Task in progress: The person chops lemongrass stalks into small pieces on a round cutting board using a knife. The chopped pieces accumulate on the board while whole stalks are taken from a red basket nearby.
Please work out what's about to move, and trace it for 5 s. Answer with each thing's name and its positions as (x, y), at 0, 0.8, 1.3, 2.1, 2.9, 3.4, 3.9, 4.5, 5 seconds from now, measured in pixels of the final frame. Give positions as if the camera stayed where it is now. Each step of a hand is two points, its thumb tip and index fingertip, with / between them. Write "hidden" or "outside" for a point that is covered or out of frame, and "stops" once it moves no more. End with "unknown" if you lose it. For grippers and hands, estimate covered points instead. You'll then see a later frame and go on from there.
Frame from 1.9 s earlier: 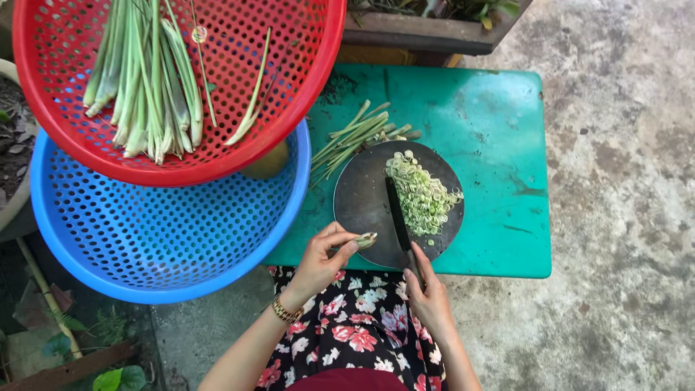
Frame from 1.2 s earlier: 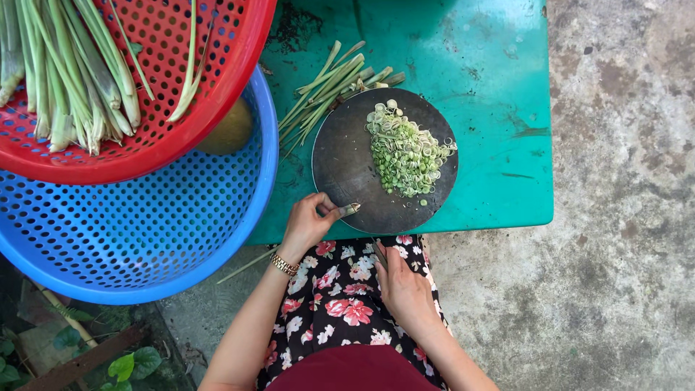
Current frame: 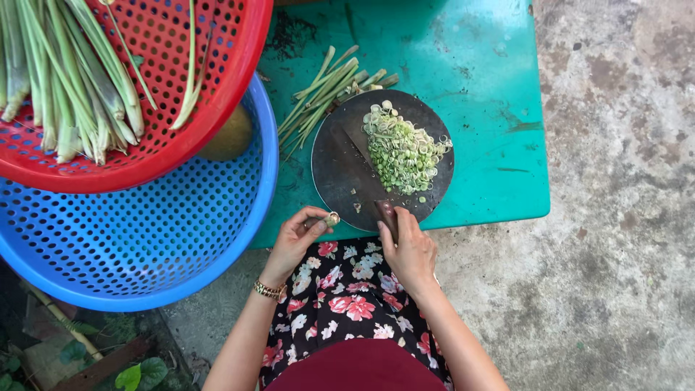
knife with wooden handle: (372, 187) (378, 215) stops
lemongrass stalk: (308, 228) (315, 251) (308, 256) (325, 210) (354, 240) (354, 233) (362, 236) (344, 258) (347, 253)
left hand: (327, 222)/(332, 216) (319, 223)/(331, 213) (311, 214)/(330, 204) (329, 203)/(327, 194) (354, 238)/(350, 224) (353, 226)/(357, 220) (363, 231)/(364, 227) (376, 245)/(364, 232) (356, 228)/(369, 221)
right hand: (381, 226)/(396, 211) (363, 234)/(352, 205) (363, 237)/(357, 231) (356, 99)/(353, 93) (366, 236)/(366, 234) (369, 229)/(372, 227) (389, 217)/(391, 216) (387, 232)/(385, 229) (378, 235)/(377, 231)

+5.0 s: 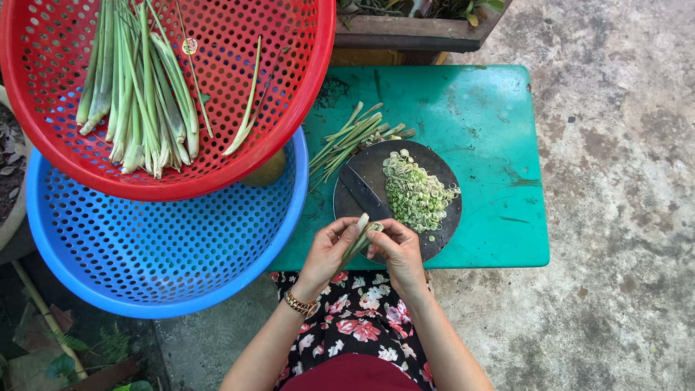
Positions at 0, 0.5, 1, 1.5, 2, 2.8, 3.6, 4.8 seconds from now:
knife with wooden handle: (371, 206) (371, 206) (371, 206) (371, 206) (371, 206) (392, 225) (419, 244) (422, 246)
lemongrass stalk: (346, 248) (317, 247) (320, 251) (317, 250) (321, 253) (326, 254) (344, 238) (355, 237)
lemongrass stalk: (250, 101) (250, 101) (250, 101) (250, 101) (250, 101) (250, 101) (250, 101) (234, 90)
outer lemongrass sheath: (361, 244) (363, 267) (387, 265) (421, 162) (349, 141) hidden hidden hidden
left hand: (355, 228)/(365, 224) (311, 204)/(329, 195) (334, 218)/(337, 193) (308, 207)/(329, 203) (323, 229)/(337, 201) (365, 236)/(368, 227) (384, 241)/(386, 219) (261, 139)/(269, 132)
right hand: (372, 233)/(370, 231) (399, 228)/(399, 225) (435, 231)/(436, 232) (487, 151)/(489, 152) (392, 103)/(390, 105) (401, 272)/(405, 236) (417, 277)/(424, 260) (423, 277)/(429, 261)

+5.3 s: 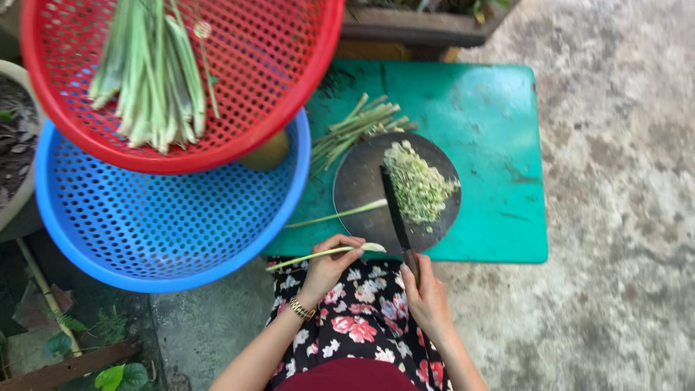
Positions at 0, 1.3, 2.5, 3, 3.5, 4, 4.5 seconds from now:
knife with wooden handle: (400, 228) (396, 234) (411, 194) (406, 63) (399, 151) (405, 162) (399, 164)
lemongrass stalk: (325, 253) (347, 251) (329, 228) (331, 218) (342, 216) (345, 246) (344, 242)
left hand: (361, 249)/(360, 247) (379, 241)/(376, 243) (349, 226)/(355, 222) (344, 217)/(349, 214) (354, 219)/(363, 220) (353, 238)/(358, 228) (350, 235)/(360, 226)
right hand: (405, 268)/(412, 256) (400, 291)/(409, 284) (399, 231)/(404, 232) (383, 97)/(385, 100) (373, 203)/(377, 205) (378, 213)/(381, 213) (373, 214)/(378, 213)

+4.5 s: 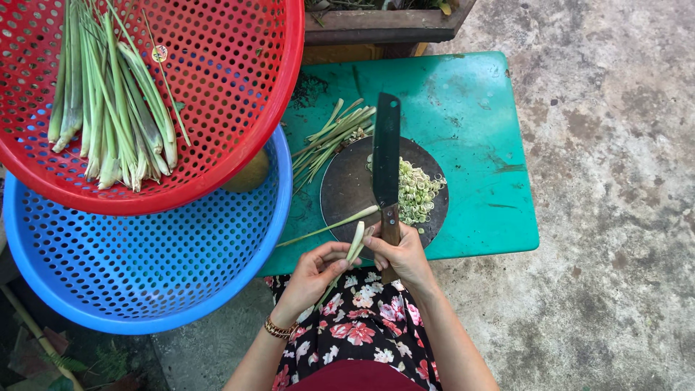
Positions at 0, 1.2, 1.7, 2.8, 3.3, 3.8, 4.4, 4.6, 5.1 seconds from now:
knife with wooden handle: (388, 190) (423, 204) (405, 250) (384, 228) (387, 228) (383, 238) (388, 239) (382, 227) (388, 233)
lemongrass stalk: (342, 268) (334, 232) (341, 243) (328, 229) (334, 239) (330, 229) (330, 229) (331, 230) (336, 240)
left hand: (347, 262)/(356, 251) (362, 216)/(362, 212) (366, 232)/(366, 223) (365, 206)/(367, 197) (372, 216)/(375, 210) (366, 209)/(369, 202) (365, 208)/(369, 201) (365, 202)/(368, 195) (372, 212)/(376, 207)
right hand: (367, 239)/(372, 236) (418, 242)/(417, 240) (419, 296)/(426, 271) (396, 266)/(405, 264) (394, 262)/(404, 257) (396, 272)/(406, 272) (401, 275)/(409, 270) (395, 259)/(403, 258) (396, 262)/(406, 257)

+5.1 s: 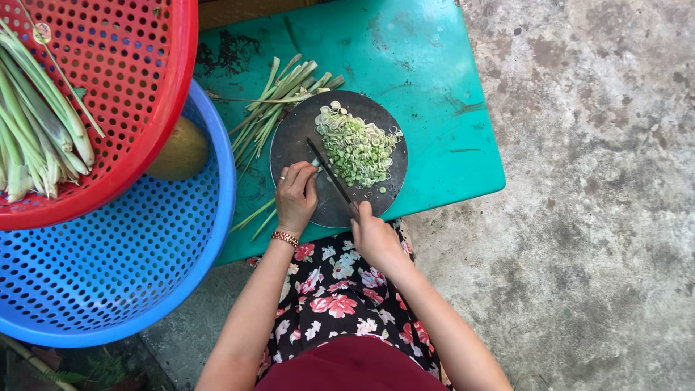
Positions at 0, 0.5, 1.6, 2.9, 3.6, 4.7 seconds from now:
knife with wooden handle: (340, 191) (341, 185) (337, 204) (336, 202) (326, 185) (335, 205)
left hand: (314, 172)/(317, 166) (315, 173)/(316, 168) (305, 171)/(305, 165) stops
right hand: (352, 219)/(362, 213) (351, 212)/(362, 207) (358, 241)/(362, 236) (356, 235)/(362, 229) (347, 214)/(353, 212) (359, 237)/(363, 232)

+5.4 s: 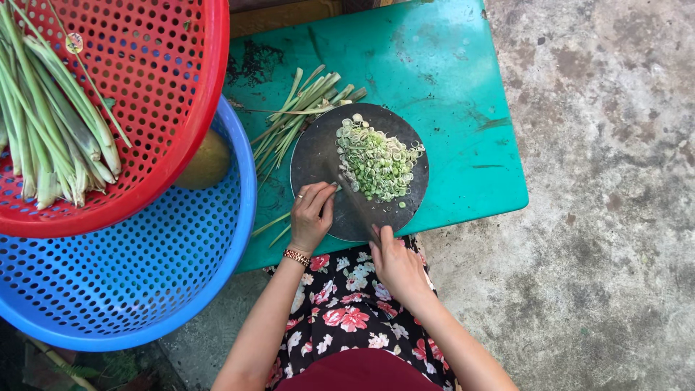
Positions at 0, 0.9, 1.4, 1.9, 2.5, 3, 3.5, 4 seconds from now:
knife with wooden handle: (359, 211) (361, 224) (362, 227) (346, 198) (360, 220) (352, 205) (348, 205) (352, 216)
right hand: (372, 246)/(382, 235) (381, 262)/(387, 252) (381, 267)/(391, 261) (365, 235)/(373, 231) (379, 258)/(390, 253) (367, 240)/(375, 231) (365, 238)/(373, 231) (372, 251)/(379, 245)

